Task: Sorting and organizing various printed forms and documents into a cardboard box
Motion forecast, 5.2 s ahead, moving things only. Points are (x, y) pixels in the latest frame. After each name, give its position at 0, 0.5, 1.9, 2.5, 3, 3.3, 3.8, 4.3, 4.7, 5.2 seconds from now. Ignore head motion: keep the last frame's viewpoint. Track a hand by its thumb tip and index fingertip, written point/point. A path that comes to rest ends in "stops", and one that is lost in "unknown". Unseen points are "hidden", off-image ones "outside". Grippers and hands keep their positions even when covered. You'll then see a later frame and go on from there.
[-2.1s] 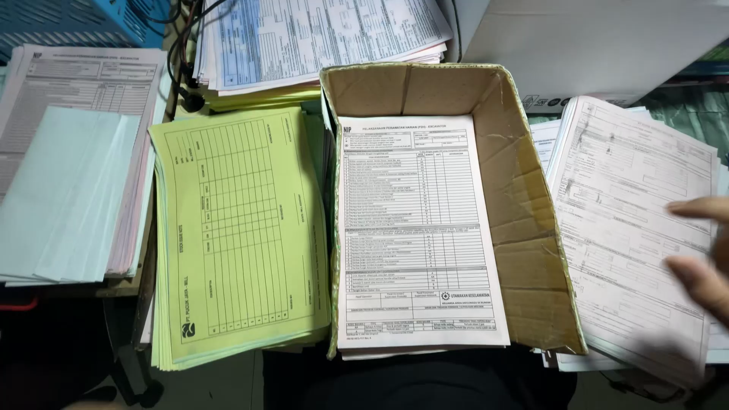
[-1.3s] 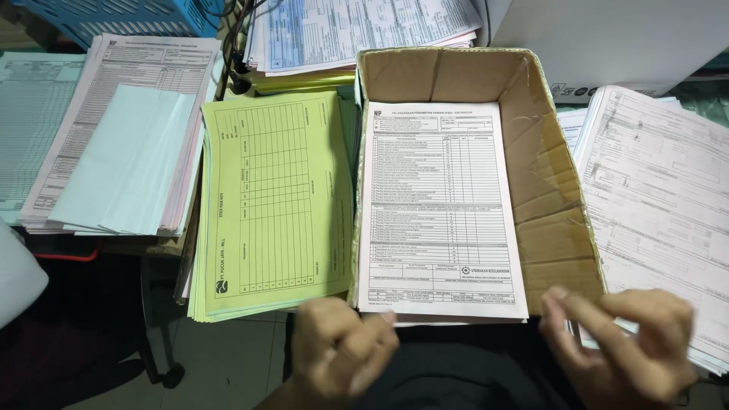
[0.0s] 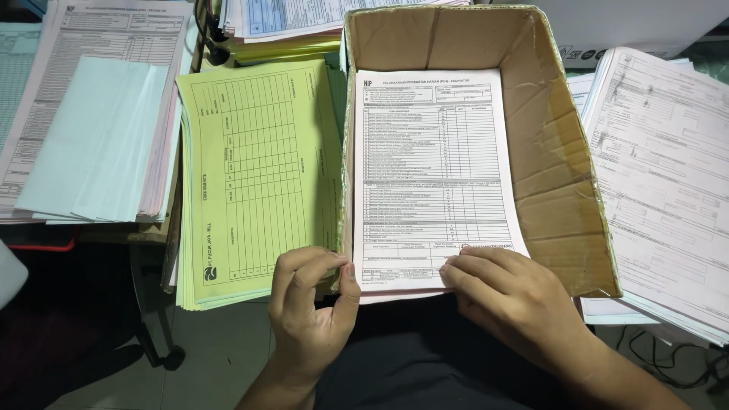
stack of pale pink checklist forms: (436, 177) (434, 173) (437, 239) (442, 234) (479, 138) (485, 94) (475, 102) (489, 114) (504, 108) (514, 134)
left hand: (345, 265)/(339, 257) (420, 354)/(428, 307) (363, 264)/(393, 255) (395, 280)/(396, 236) (399, 250)/(401, 191) (380, 208)/(368, 163) (376, 213)/(355, 183) (384, 189)/(358, 162) (410, 188)/(365, 164) (416, 197)/(327, 159)
right hand: (456, 286)/(447, 270) (487, 257)/(473, 242) (559, 344)/(515, 350) (502, 328)/(473, 295) (517, 293)/(500, 271) (513, 247)/(505, 237) (496, 230)/(509, 198) (540, 200)/(548, 154) (514, 203)/(562, 146) (551, 203)/(605, 168)

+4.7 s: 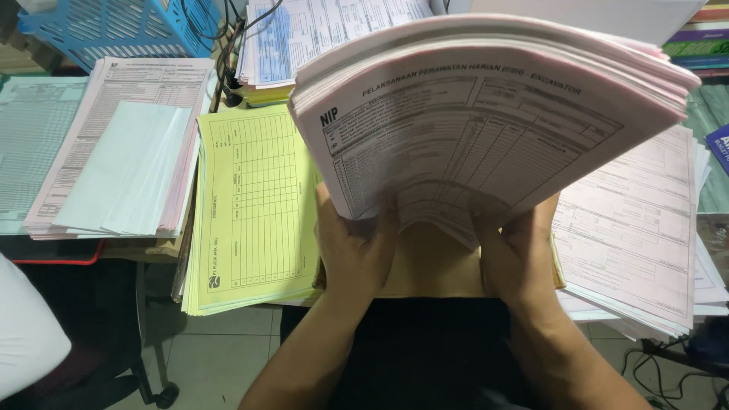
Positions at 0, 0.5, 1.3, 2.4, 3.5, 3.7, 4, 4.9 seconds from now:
stack of pale pink checklist forms: (467, 137) (475, 156) (465, 132) (422, 203) (414, 200) stops
left hand: (390, 199)/(354, 181) (395, 205)/(322, 174) (376, 211)/(358, 190) (392, 242)/(368, 179) (401, 317)/(407, 219) (399, 307)/(402, 218) (396, 295)/(408, 219) (375, 310)/(368, 302)
right hand: (481, 213)/(513, 164) (506, 209)/(542, 178) (490, 215)/(505, 192) (454, 228)/(479, 162) (443, 250)/(469, 183) (441, 249)/(465, 183) (439, 268)/(458, 198) (563, 334)/(576, 332)

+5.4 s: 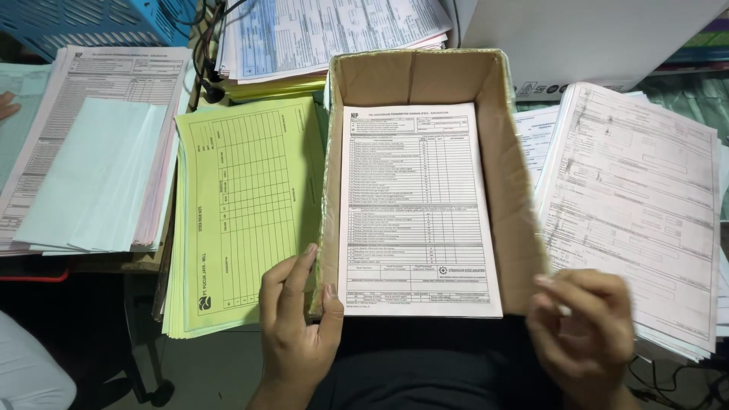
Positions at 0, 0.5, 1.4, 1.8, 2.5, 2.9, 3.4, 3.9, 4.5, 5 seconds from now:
stack of pale pink checklist forms: (416, 205) (416, 205) (423, 197) (425, 196) (430, 193) (424, 197) (419, 205) (417, 200) (425, 198) (425, 192)
left hand: (329, 286)/(315, 251) (423, 384)/(430, 357) (416, 322)/(419, 309) (415, 320)/(412, 299) (421, 326)/(416, 301) (411, 320)/(418, 302) (414, 310)/(411, 318) (420, 305)/(416, 291) stops
right hand: (542, 293)/(548, 279) (447, 341)/(432, 310) (597, 320)/(594, 295) (566, 301)/(582, 276) (623, 272)/(631, 246) (581, 309)/(588, 282) (444, 318)/(432, 289) (470, 287)/(458, 279) (470, 301)/(453, 292) (463, 309)/(446, 292)

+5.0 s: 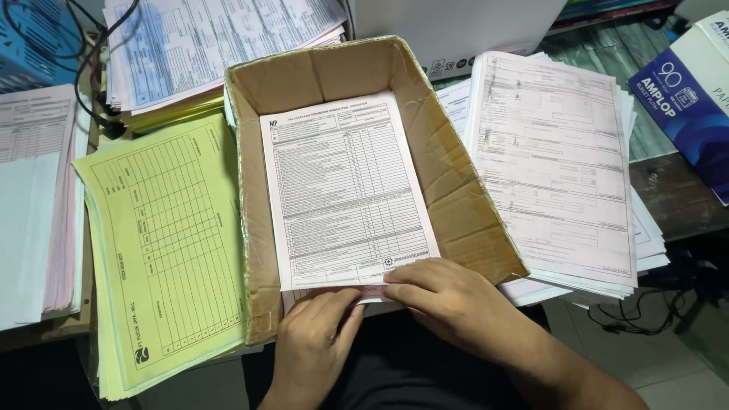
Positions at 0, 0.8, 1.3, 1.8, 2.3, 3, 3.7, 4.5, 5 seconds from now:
stack of pale pink checklist forms: (345, 194) (346, 205) (346, 209) (346, 207) (341, 212) (343, 209) (342, 201) (341, 208) (339, 212)
left hand: (361, 306)/(359, 292) (368, 304)/(356, 290) (368, 308)/(356, 289) (369, 311)/(353, 293) (370, 319)/(355, 298) (369, 314)/(356, 297) (370, 315)/(361, 303) (369, 316)/(362, 304) (361, 317)/(362, 302)
right hand: (403, 302)/(383, 289) (405, 306)/(380, 269) (397, 316)/(379, 277) (397, 311)/(380, 280) (393, 308)/(379, 283) (403, 294)/(381, 282) (400, 303)/(381, 278) (399, 303)/(380, 281) (405, 290)/(381, 270)

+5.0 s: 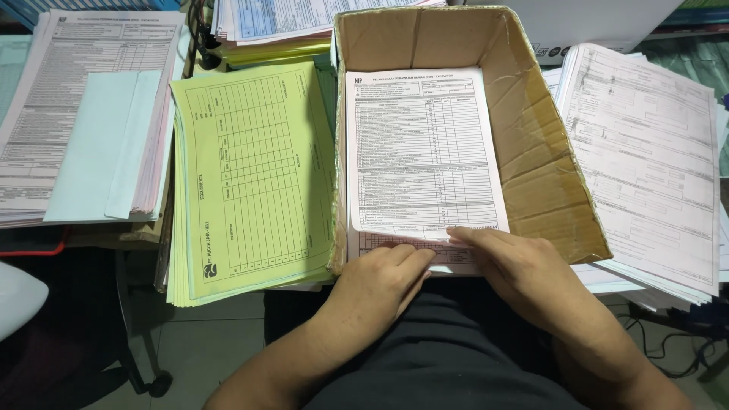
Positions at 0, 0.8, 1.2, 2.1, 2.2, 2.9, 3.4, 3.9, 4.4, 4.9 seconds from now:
left hand: (429, 271)/(430, 258) (422, 253)/(436, 241) (424, 277)/(430, 278) (424, 278)/(438, 265) (419, 279)/(438, 263) (429, 274)/(435, 269) (431, 277)/(440, 271) (421, 262)/(432, 239) (420, 263)/(424, 262) (421, 260)/(414, 258)
right hand: (474, 255)/(452, 231) (466, 266)/(452, 235) (490, 227)/(501, 217) (492, 233)/(494, 213) (495, 238)/(488, 227) (473, 246)/(470, 234) (501, 226)/(499, 212) (478, 257)/(466, 238) (471, 248)/(472, 241) (472, 248)/(471, 236)

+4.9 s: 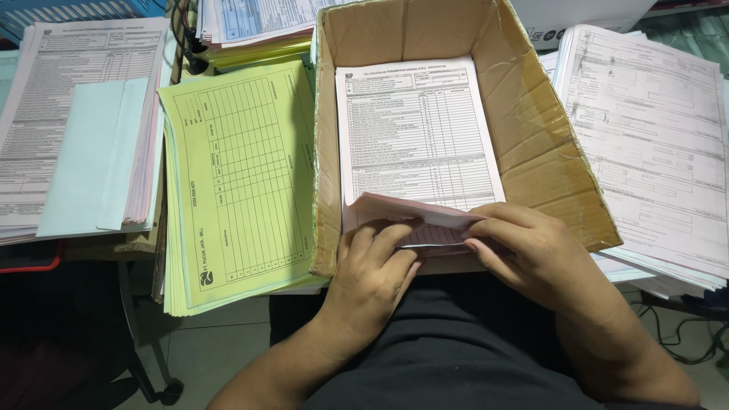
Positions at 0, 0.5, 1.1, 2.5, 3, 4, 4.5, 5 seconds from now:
left hand: (418, 260)/(410, 258) (422, 261)/(418, 248) (415, 258)/(409, 258) (412, 265)/(430, 244) (422, 269)/(429, 255) (426, 262)/(426, 247) (423, 254)/(413, 263) (424, 253)/(421, 244)
right hand: (470, 244)/(468, 232) (476, 231)/(475, 225) (472, 245)/(468, 240) (491, 232)/(469, 229) (470, 244)/(469, 235) (477, 232)/(473, 223) (488, 243)/(469, 231) (475, 241)/(472, 230)

